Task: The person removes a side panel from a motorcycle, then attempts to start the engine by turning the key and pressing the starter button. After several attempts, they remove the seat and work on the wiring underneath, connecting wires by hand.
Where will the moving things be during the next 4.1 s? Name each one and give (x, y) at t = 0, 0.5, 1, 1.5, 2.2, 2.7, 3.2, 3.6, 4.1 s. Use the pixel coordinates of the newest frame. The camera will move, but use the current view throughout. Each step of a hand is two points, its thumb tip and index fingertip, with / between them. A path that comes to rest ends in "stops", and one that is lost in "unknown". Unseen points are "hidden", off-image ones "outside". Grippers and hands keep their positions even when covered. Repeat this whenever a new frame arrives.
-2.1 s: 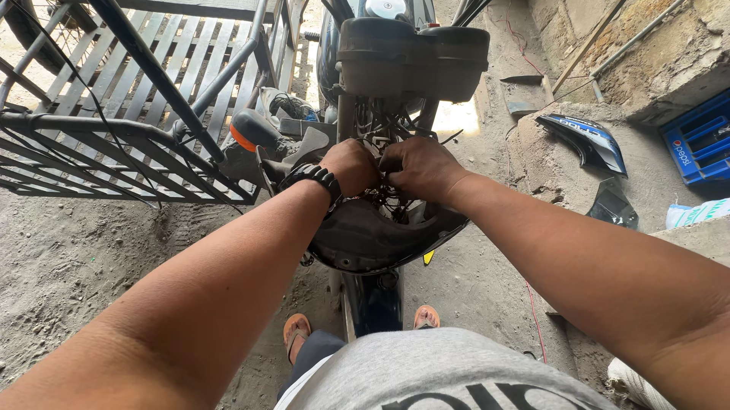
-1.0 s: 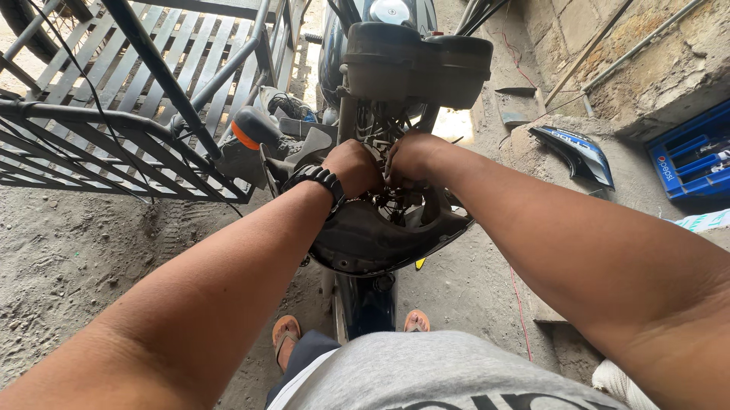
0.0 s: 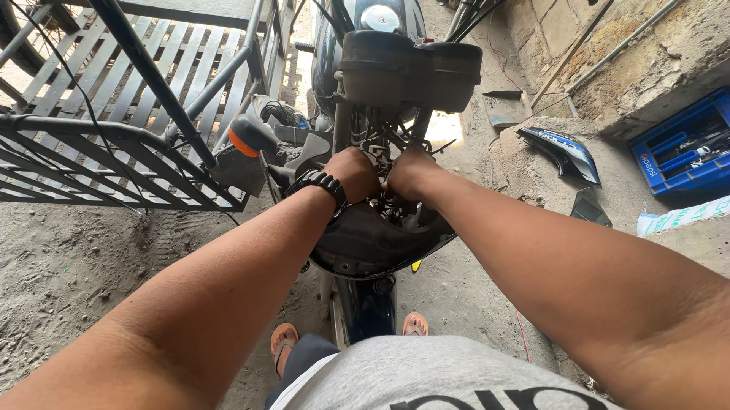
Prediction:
left hand: (381, 187)/(363, 184) (381, 187)/(365, 185) (381, 182)/(369, 183) (356, 153)/(348, 157) (366, 189)/(355, 182) (366, 179)/(359, 178) (374, 176)/(367, 175) stops
right hand: (388, 180)/(393, 182) (386, 181)/(386, 180) (391, 180)/(390, 179) (403, 170)/(395, 175) (393, 193)/(387, 185) (391, 190)/(387, 182) (391, 190)/(387, 189) stops

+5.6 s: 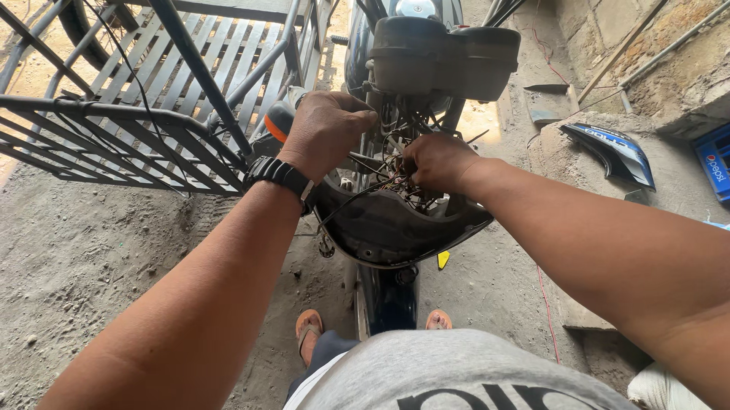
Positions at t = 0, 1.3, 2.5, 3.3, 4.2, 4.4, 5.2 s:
left hand: (374, 115)/(367, 116) (359, 82)/(359, 85) (696, 175)/(673, 181) outside/(719, 228) outside outside outside
right hand: (416, 181)/(409, 174) (456, 141)/(458, 138) (626, 160)/(606, 152) (670, 193)/(641, 182) (704, 12)/(692, 12) outside outside

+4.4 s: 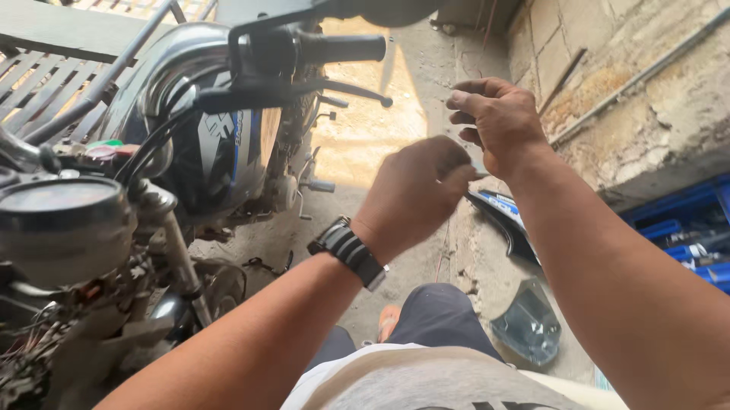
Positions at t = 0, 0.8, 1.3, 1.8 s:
left hand: (469, 169)/(468, 163) outside outside outside
right hand: (459, 98)/(458, 92) outside outside (198, 30)/(189, 43)

